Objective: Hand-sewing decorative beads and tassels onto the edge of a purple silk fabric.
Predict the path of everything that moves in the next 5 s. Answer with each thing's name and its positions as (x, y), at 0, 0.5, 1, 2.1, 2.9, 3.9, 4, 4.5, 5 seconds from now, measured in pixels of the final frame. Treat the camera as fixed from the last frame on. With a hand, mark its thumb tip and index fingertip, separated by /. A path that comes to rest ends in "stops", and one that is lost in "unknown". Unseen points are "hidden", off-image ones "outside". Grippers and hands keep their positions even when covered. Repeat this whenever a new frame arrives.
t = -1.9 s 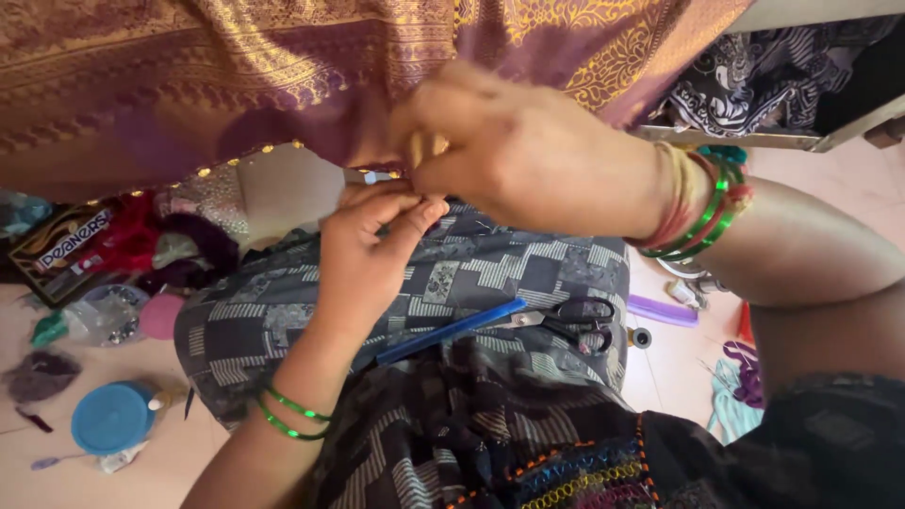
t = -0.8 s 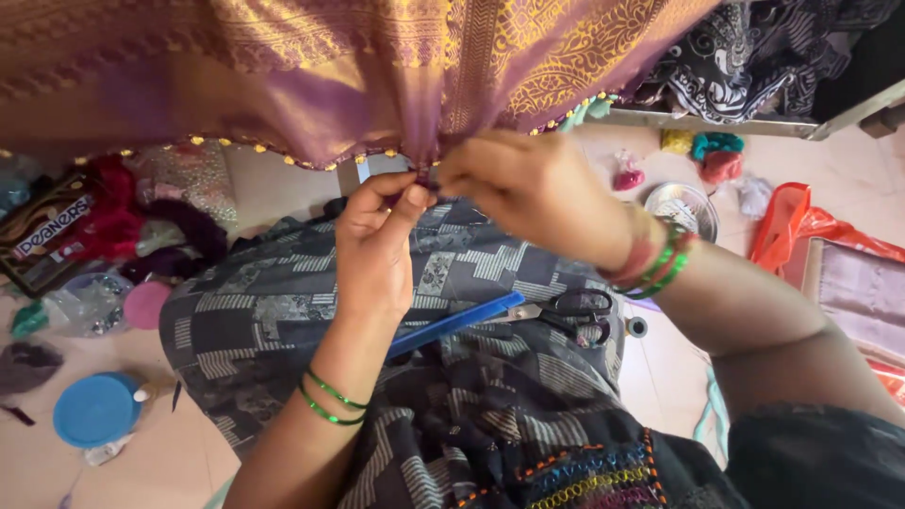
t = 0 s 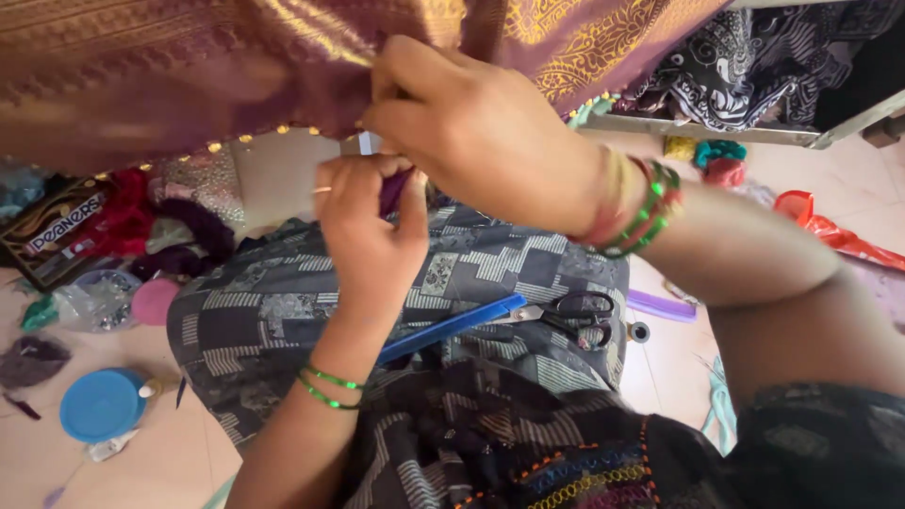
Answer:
purple and gold silk fabric: (353, 57) (395, 69) (373, 36) (385, 76) (382, 79) (381, 78) (383, 79) (403, 70) (396, 72)
purple thread tassel: (394, 189) (428, 180) hidden (447, 192) (441, 193) (437, 194) (438, 194) (440, 193) (434, 179)
left hand: (419, 178)/(413, 172) (426, 197)/(420, 182) (408, 171)/(400, 164) (392, 171)/(402, 177) (409, 179)/(407, 177) (389, 163)/(403, 191) (379, 165)/(399, 192) (415, 179)/(407, 171) (439, 198)/(429, 197)
right hand: (415, 157)/(405, 144) (488, 196)/(466, 187) (402, 148)/(398, 137) (456, 177)/(455, 177) (457, 177)/(458, 175) (450, 179)/(452, 179) (450, 180)/(451, 180) (451, 185)/(457, 182) (444, 176)/(450, 169)

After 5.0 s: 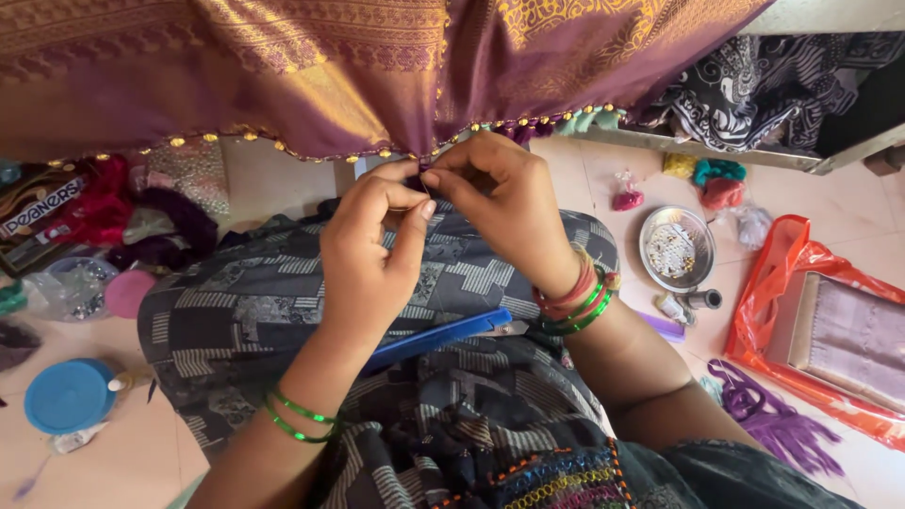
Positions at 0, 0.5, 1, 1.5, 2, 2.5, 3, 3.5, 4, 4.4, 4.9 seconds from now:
purple and gold silk fabric: (389, 71) (384, 75) (385, 77) (394, 78) (395, 78) (401, 80) (375, 78) (376, 74) (372, 82) (364, 72) (385, 61)
purple thread tassel: (421, 181) (414, 178) (419, 176) (422, 178) (425, 180) (425, 196) (427, 201) (428, 190) (421, 197) (409, 184) (411, 172)
thin gold thread: hidden hidden hidden hidden (427, 183) (431, 183) (435, 183) (433, 175) (421, 184) (411, 175) (412, 163)
left hand: (425, 200)/(415, 199) (428, 202)/(425, 191) (409, 199)/(404, 193) (424, 204)/(423, 200) (438, 215)/(434, 203) (396, 188)/(415, 158) (407, 191)/(420, 153) (406, 171)/(378, 160) (397, 193)/(379, 179) (385, 176)/(375, 167) (388, 157)/(380, 164)
right hand: (432, 178)/(439, 172) (464, 215)/(444, 200) (437, 212)/(410, 189) (439, 211)/(441, 185) (440, 188)/(450, 182) (444, 200)/(444, 196) (449, 201)/(450, 192) (451, 194)/(449, 184) (440, 191)/(441, 183) (444, 180)/(441, 171) (471, 188)/(434, 174)

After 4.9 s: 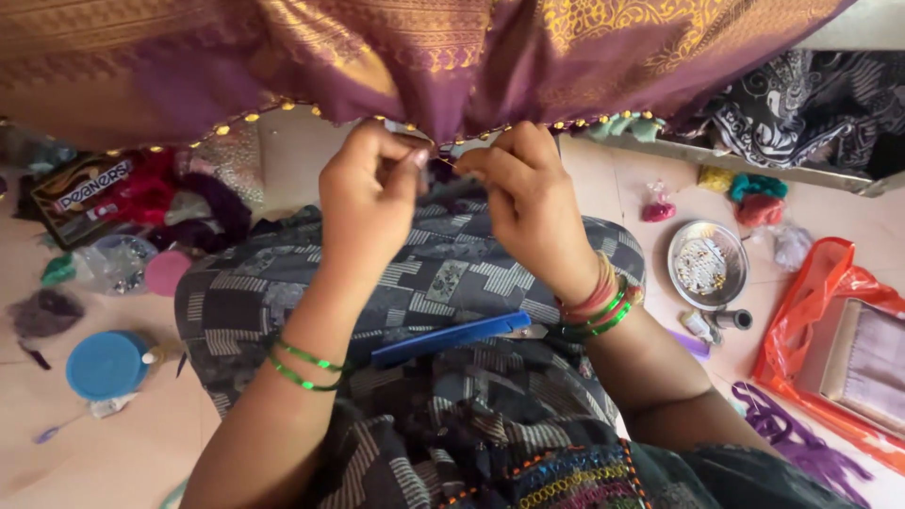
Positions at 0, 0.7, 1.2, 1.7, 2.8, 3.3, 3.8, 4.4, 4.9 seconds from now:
purple and gold silk fabric: (424, 59) (428, 67) (425, 68) (431, 63) (445, 68) (434, 81) (424, 87) (390, 93) (390, 76)
black-handled scissors: (546, 331) (546, 331) (546, 331) (546, 331) (546, 331) (553, 332) (560, 333) (601, 340) (556, 269)
purple thread tassel: (443, 167) (450, 169) (442, 169) (451, 194) (467, 214) (450, 184) (429, 154) (463, 152) (460, 151)
thin gold thread: (444, 158) hidden hidden hidden hidden (457, 190) (433, 168) (431, 175) (430, 181)
left hand: (421, 152)/(413, 158) (459, 187)/(454, 181) (434, 188)/(427, 184) (459, 181)/(447, 180) (445, 170)/(435, 178) (458, 218)/(451, 210) (432, 193)/(424, 191) (434, 178)/(422, 180) (415, 185)/(410, 188)
right hand: (500, 185)/(465, 169) (485, 172)/(480, 147) (458, 190)/(440, 169) (474, 188)/(469, 168) (515, 191)/(521, 187) (475, 233)/(475, 233) (571, 365)/(546, 331) (621, 394)/(622, 378) (582, 327)/(593, 318)

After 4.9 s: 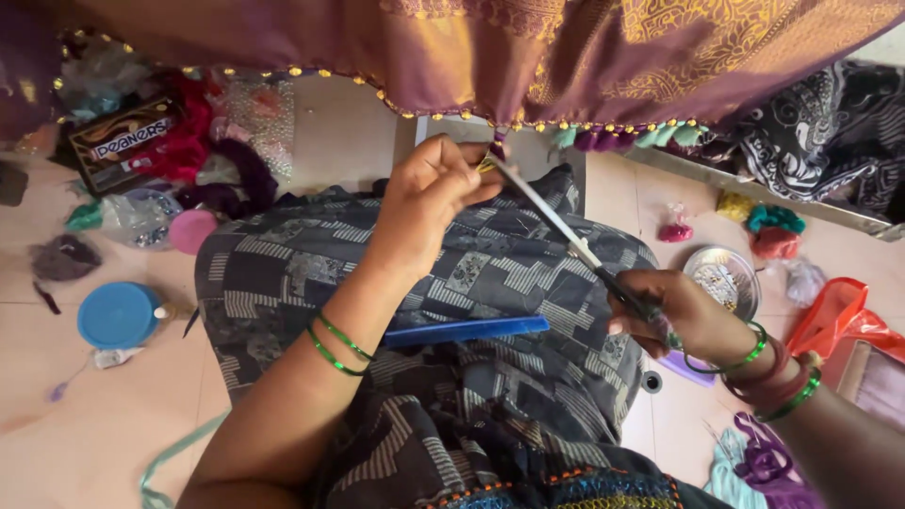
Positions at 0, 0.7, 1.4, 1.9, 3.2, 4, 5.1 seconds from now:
black-handled scissors: (597, 269) (626, 197) (586, 306) hidden (571, 320) stops
purple thread tassel: (498, 146) (505, 136) (559, 134) stops
needle with short purple thread tuft: hidden hidden (444, 178) (493, 187) (561, 240) stops
left hand: (470, 168)/(464, 171) (495, 161)/(504, 159) (450, 180)/(453, 176) (497, 189)/(495, 172) (483, 129)/(483, 114) (514, 187)/(533, 167) unknown
right hand: (615, 331)/(625, 324) (634, 273)/(675, 232) (609, 331)/(604, 297) (531, 219)/(531, 207) (758, 436)/(758, 444) outside (863, 390)/(862, 382)

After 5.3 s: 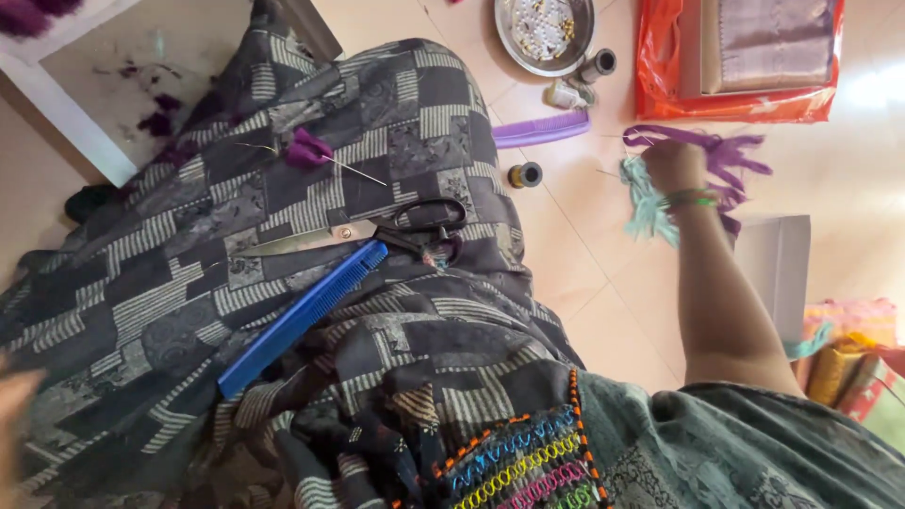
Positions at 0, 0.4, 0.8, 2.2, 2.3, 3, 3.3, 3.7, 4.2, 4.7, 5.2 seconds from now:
blue comb: (303, 318) (303, 318) (303, 318) (443, 281) (598, 133) (363, 170) (471, 65) (388, 145) (416, 146) (516, 116) (497, 116)
mint green thread bundle with needle: hidden hidden hidden (533, 20) (521, 42) (393, 146) (395, 160) (404, 168) (406, 177) (392, 176) (395, 166)
left hand: (62, 377)/(77, 370) (267, 223)/(264, 212) (312, 194)/(315, 194) outside outside (321, 227)/(330, 227) (336, 234)/(342, 232) (332, 259)/(342, 257) (326, 254)/(335, 253) (292, 265)/(301, 264) (377, 139)/(368, 124)
right hand: (652, 158)/(653, 159) (600, 178)/(604, 175) (609, 176)/(612, 174) (475, 232)/(455, 210) (585, 168)/(583, 129) (474, 172)/(461, 150) (498, 111)/(509, 101) (483, 162)/(470, 147) (501, 179)/(496, 152) (533, 165)/(535, 159) (403, 137)/(390, 82)

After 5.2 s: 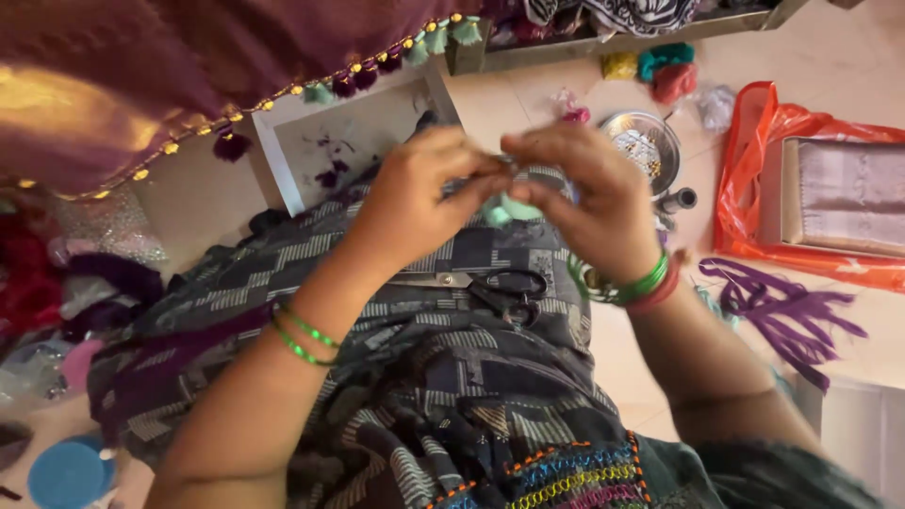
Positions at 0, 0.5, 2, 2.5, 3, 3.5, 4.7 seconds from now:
purple and gold silk fabric: (170, 71) (170, 71) (146, 102) (127, 118) (110, 125) (113, 116) (137, 102)
blue comb: (588, 199) (568, 194) stops
mint green thread bundle with needle: (509, 206) (511, 184) (341, 197) (345, 214) (333, 200) (319, 183) (360, 228)
left hand: (501, 185)/(498, 174) (494, 178)/(517, 172) (300, 161)/(289, 135) (325, 192)/(314, 169) (333, 194)/(322, 186) (310, 156)/(343, 141) (333, 170)/(358, 168)
right hand: (519, 187)/(521, 149) (536, 154)/(539, 142) (368, 208)/(356, 195) (370, 200)/(358, 186) (337, 193)/(326, 174) (338, 118)/(336, 93) (426, 319)/(416, 327)

